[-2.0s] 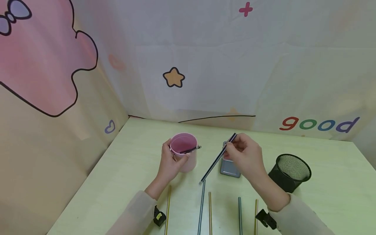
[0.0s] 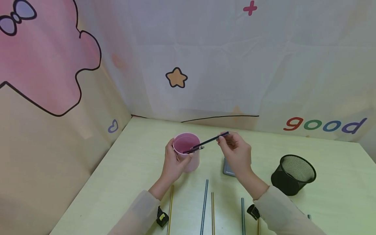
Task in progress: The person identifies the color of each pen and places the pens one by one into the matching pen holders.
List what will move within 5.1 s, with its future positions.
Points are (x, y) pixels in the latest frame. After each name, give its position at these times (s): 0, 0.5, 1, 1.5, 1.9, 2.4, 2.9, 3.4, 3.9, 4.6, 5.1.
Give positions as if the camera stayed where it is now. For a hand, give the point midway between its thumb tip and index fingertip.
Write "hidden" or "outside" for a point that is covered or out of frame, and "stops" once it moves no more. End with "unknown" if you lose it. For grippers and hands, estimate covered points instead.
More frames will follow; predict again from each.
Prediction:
dark navy pencil: (210, 140) (201, 144) (198, 146) (196, 147) (196, 147) (194, 150) stops
left hand: (186, 144) (185, 145) (185, 145) (185, 145) (185, 145) (185, 145) (186, 145) (195, 144) (211, 144) (236, 151) (238, 150)
right hand: (220, 136) (212, 139) (206, 142) (204, 143) (206, 143) (210, 145) (223, 146) (242, 153) (264, 165) (289, 187) (303, 203)

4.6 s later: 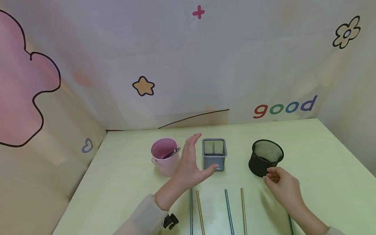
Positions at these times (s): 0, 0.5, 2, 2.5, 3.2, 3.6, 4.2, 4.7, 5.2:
teal pencil: (291, 225) (291, 225) (292, 221) (292, 221) (290, 219) (287, 211) (270, 182) (259, 160) (250, 143)
right hand: (263, 171) (277, 183) (286, 205) (285, 204) (283, 204) (281, 193) (270, 169) (261, 153) (253, 141)

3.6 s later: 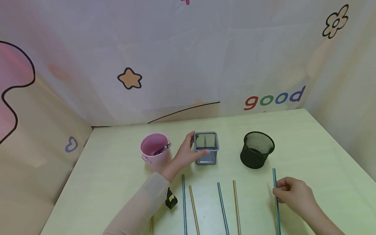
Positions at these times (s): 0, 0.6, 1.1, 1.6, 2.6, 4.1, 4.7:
teal pencil: (277, 202) (261, 175) (249, 153) (241, 137) (220, 146) (217, 148) (217, 148)
right hand: (271, 184) (261, 161) (252, 147) (244, 134) (224, 143) (225, 155) (227, 178)

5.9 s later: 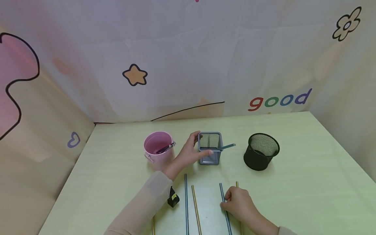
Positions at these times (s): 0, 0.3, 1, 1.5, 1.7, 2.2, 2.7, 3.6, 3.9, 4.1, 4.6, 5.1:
teal pencil: (226, 210) (226, 210) (227, 208) (235, 202) (236, 198) (238, 180) (239, 169) (234, 152) (227, 150) (222, 152) (219, 152) (216, 150)
right hand: (224, 197) (225, 197) (225, 194) (232, 185) (235, 181) (239, 172) (241, 167) (234, 150) (228, 149) (224, 151) (220, 152) (217, 149)

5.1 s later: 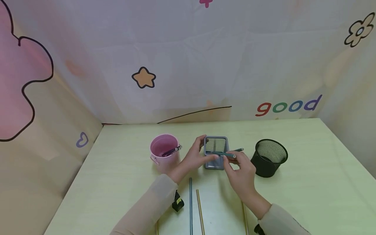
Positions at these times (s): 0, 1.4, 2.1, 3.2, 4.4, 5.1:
right hand: (224, 153) (227, 156) (224, 162) (196, 190) (192, 195) (193, 198)

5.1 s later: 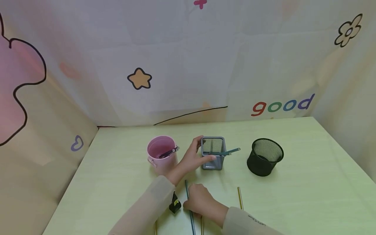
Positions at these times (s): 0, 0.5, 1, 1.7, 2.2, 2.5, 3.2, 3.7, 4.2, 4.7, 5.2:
teal pencil: (190, 208) (196, 207) (200, 204) (202, 180) (215, 154) (219, 149) (214, 151) (212, 152) (213, 153) (212, 151) (210, 150)
right hand: (192, 199) (198, 200) (202, 194) (205, 174) (215, 154) (217, 150) (214, 151) (212, 153) stops

